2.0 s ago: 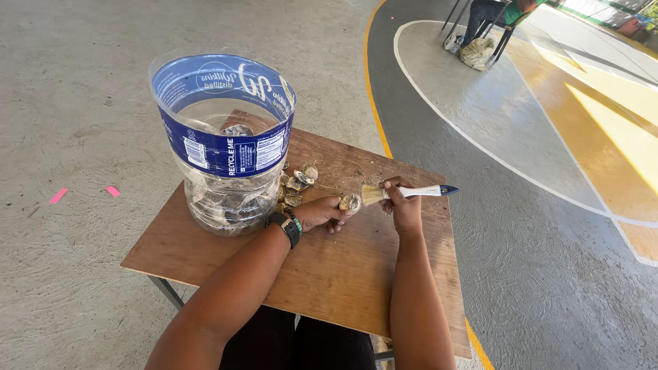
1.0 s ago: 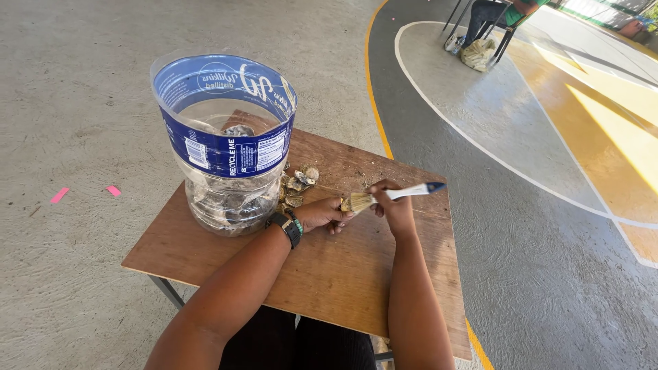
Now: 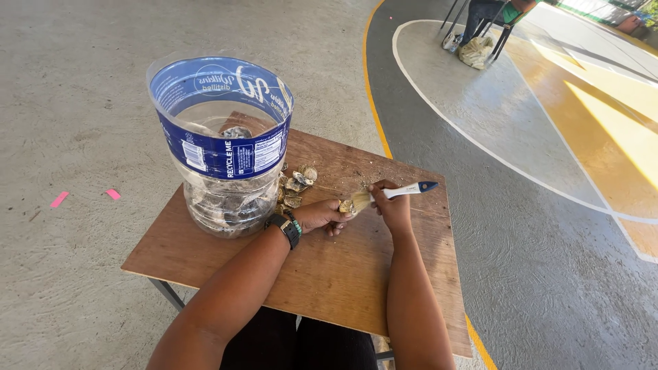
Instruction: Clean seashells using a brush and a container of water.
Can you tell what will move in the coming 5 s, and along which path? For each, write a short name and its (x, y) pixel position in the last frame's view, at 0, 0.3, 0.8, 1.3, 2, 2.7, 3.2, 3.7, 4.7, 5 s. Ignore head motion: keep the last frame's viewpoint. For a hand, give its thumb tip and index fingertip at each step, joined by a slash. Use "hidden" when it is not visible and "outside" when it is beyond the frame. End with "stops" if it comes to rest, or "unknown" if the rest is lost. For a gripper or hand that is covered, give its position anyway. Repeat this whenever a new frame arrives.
paintbrush with white and blue handle: (393, 193) (395, 196) (390, 196) (388, 196) (400, 193) (403, 190) (397, 201) (406, 198) (385, 202) (373, 205)
seashell: (347, 208) (346, 208) (346, 209) (345, 208) (345, 204) (348, 200) (346, 193) (346, 197) (346, 197) (339, 196)
left hand: (352, 214)/(347, 218) (351, 215)/(349, 217) (352, 215)/(348, 218) (351, 214)/(348, 216) (350, 211)/(346, 214) (348, 209)/(349, 209) (346, 200)/(343, 197) (343, 204)/(341, 200) stops
right hand: (371, 187)/(370, 191) (370, 189)/(368, 196) (368, 191)/(367, 194) (367, 190)/(366, 195) (377, 182)/(373, 187) (381, 178)/(380, 183) (376, 184)/(376, 186) (389, 181)/(385, 184) (368, 189)/(372, 189) (349, 196)/(354, 195)

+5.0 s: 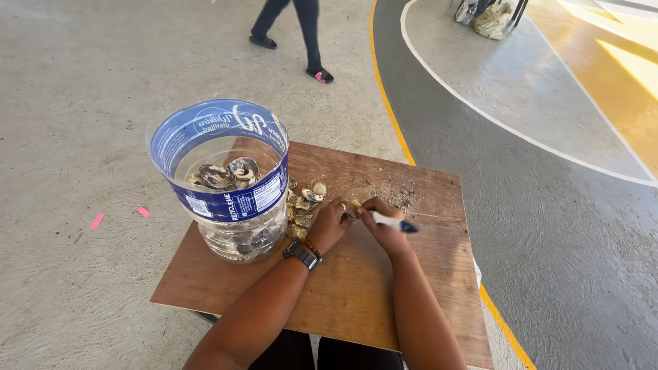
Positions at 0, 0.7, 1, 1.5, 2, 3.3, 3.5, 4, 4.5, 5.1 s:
paintbrush with white and blue handle: (383, 219) (407, 213) (395, 217) (403, 218) (411, 215) (406, 214) (384, 217) (393, 215) (399, 215) (394, 219)
left hand: (351, 220)/(353, 211) (351, 216)/(353, 214) (351, 217)/(353, 214) (350, 216)/(351, 214) (347, 204)/(345, 211) (342, 207)/(346, 219) stops
right hand: (359, 211)/(363, 210) (393, 197)/(390, 199) (379, 201)/(379, 204) (388, 200)/(388, 200) (396, 197)/(389, 200) (385, 201)/(382, 206) (362, 211)/(363, 210) (373, 206)/(374, 207) (378, 204)/(377, 204) (372, 210)/(375, 219)

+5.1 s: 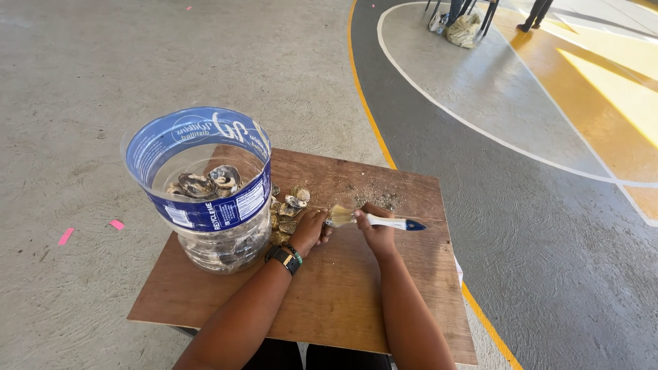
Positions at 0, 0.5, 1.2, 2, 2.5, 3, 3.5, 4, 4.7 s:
paintbrush with white and blue handle: (376, 220) (365, 226) (385, 214) (363, 227) (363, 227) (368, 227) (372, 222) (380, 218) (382, 220)
right hand: (355, 212)/(359, 221) (341, 219)/(349, 224) (366, 201)/(372, 207) (340, 216)/(346, 224) (339, 220)/(344, 222) (345, 218)/(351, 224) (350, 214)/(356, 217) (361, 207)/(362, 213) (362, 209)/(359, 213)

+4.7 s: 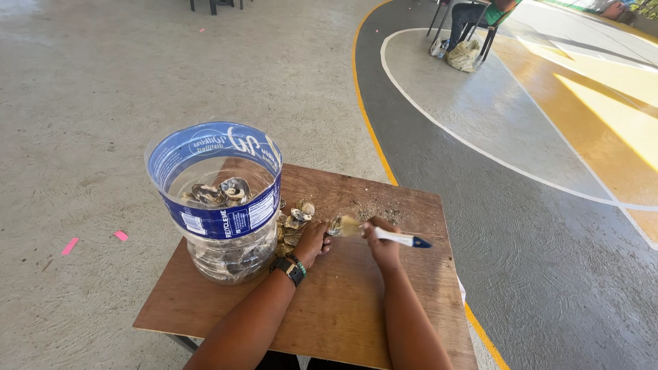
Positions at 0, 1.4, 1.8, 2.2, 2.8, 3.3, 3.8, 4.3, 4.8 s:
paintbrush with white and blue handle: (385, 234) (369, 238) (375, 239) (373, 239) (396, 233) (389, 239) (365, 243) (377, 238) (398, 231)
left hand: (328, 222)/(328, 230) (331, 221)/(334, 233) (331, 222)/(333, 236) (333, 221)/(335, 234) (332, 221)/(330, 236) (331, 221)/(327, 234) (327, 221)/(327, 232) (330, 220)/(328, 236) (336, 219)/(345, 233)
right hand: (365, 223)/(362, 227) (348, 230)/(352, 234) (357, 226)/(359, 232) (357, 226)/(358, 229) (373, 219)/(374, 224) (369, 222)/(367, 225) (350, 228)/(350, 225) (356, 221)/(356, 224) (387, 217)/(387, 217)

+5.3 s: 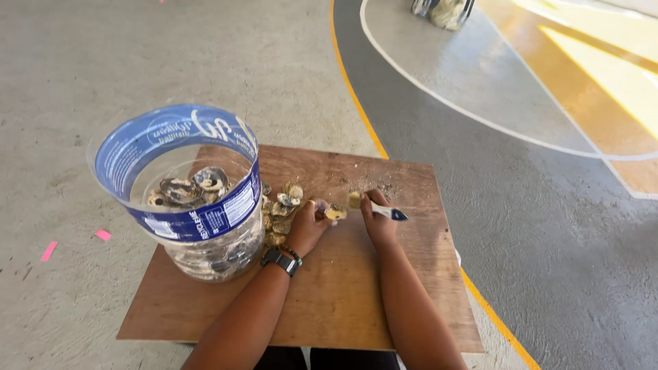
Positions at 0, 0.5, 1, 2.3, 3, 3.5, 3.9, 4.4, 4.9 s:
paintbrush with white and blue handle: (377, 209) (384, 207) (385, 209) (384, 203) (356, 219) (360, 219) (368, 213) (359, 218) (360, 219)
left hand: (336, 221)/(327, 207) (337, 230)/(335, 204) (338, 230)/(330, 204) (335, 234)/(332, 208) (335, 228)/(328, 204) (311, 196)/(323, 210) (312, 198)/(322, 213) (313, 202)/(324, 219) (314, 202)/(321, 220)
right hand: (363, 195)/(364, 198) (367, 195)/(367, 201) (366, 197)/(364, 204) (370, 190)/(369, 195) (337, 209)/(338, 211) (340, 208)/(338, 210) (351, 200)/(346, 203) (339, 211)/(333, 213) (341, 213)/(337, 216)

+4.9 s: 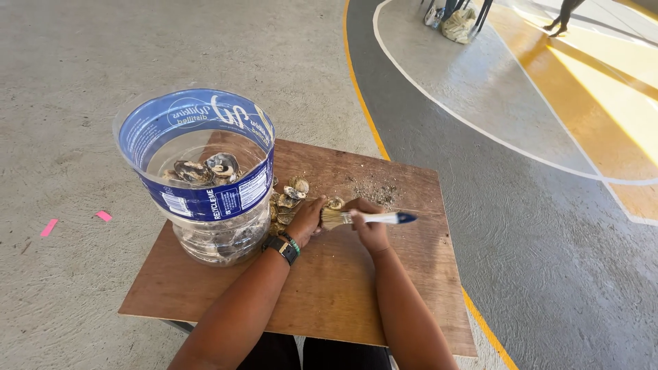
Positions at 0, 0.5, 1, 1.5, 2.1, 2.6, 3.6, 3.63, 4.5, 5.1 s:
paintbrush with white and blue handle: (368, 217) (365, 220) (373, 213) (375, 212) (390, 208) (392, 208) (380, 212) (378, 213) (363, 221) (358, 219)
seashell: (334, 206) (333, 207) (334, 212) (332, 210) (332, 205) (336, 210) (341, 217) (341, 217) (331, 205) (328, 203)
left hand: (324, 197)/(329, 215) (323, 198)/(329, 214) (329, 206)/(337, 214) (326, 198)/(333, 214) (323, 194)/(327, 212) (334, 203)/(334, 218) (337, 210)/(334, 223) (337, 210)/(334, 224) (319, 196)/(329, 202) (316, 196)/(326, 208)
right hand: (350, 209)/(345, 211) (339, 216)/(339, 214) (353, 202)/(347, 204) (354, 201)/(349, 203) (371, 195)/(368, 200) (374, 194)/(368, 199) (361, 199)/(355, 204) (361, 198)/(356, 204) (346, 209)/(342, 208) (338, 208)/(341, 203)

